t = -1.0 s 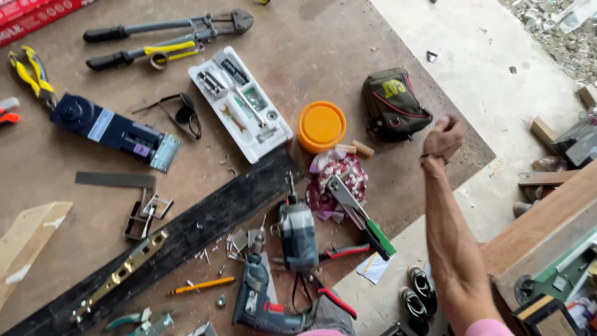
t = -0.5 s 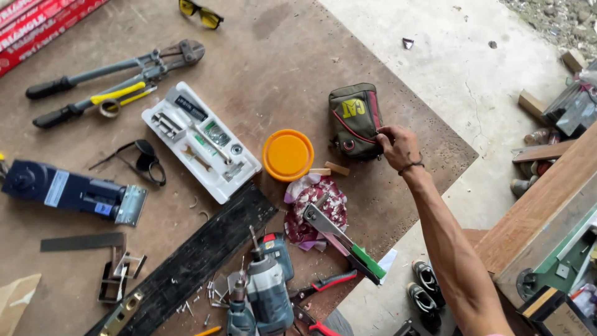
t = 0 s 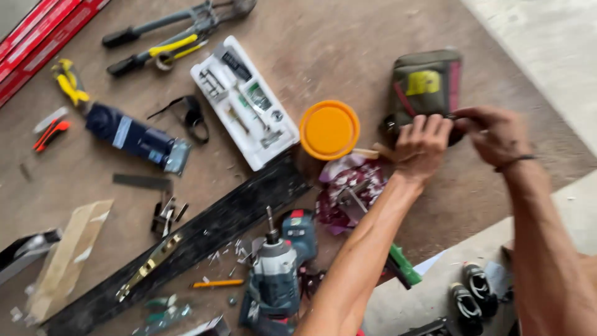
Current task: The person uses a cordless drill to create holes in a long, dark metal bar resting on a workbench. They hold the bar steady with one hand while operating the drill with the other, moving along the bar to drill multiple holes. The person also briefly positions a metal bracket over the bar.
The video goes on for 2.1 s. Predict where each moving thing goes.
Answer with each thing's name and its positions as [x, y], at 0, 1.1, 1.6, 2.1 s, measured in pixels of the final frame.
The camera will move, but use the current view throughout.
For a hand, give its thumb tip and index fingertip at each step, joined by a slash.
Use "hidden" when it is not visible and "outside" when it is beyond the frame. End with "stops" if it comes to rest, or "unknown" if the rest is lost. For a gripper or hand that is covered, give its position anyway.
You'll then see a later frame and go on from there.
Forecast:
olive green CAT zip pouch: [425, 95] [427, 99] [417, 97] [412, 102]
left hand: [444, 128]/[446, 127] [423, 143]/[424, 140] [417, 143]/[420, 141] [416, 142]/[415, 139]
right hand: [459, 122]/[454, 113] [461, 107]/[459, 97] [427, 111]/[427, 102] [416, 117]/[421, 108]

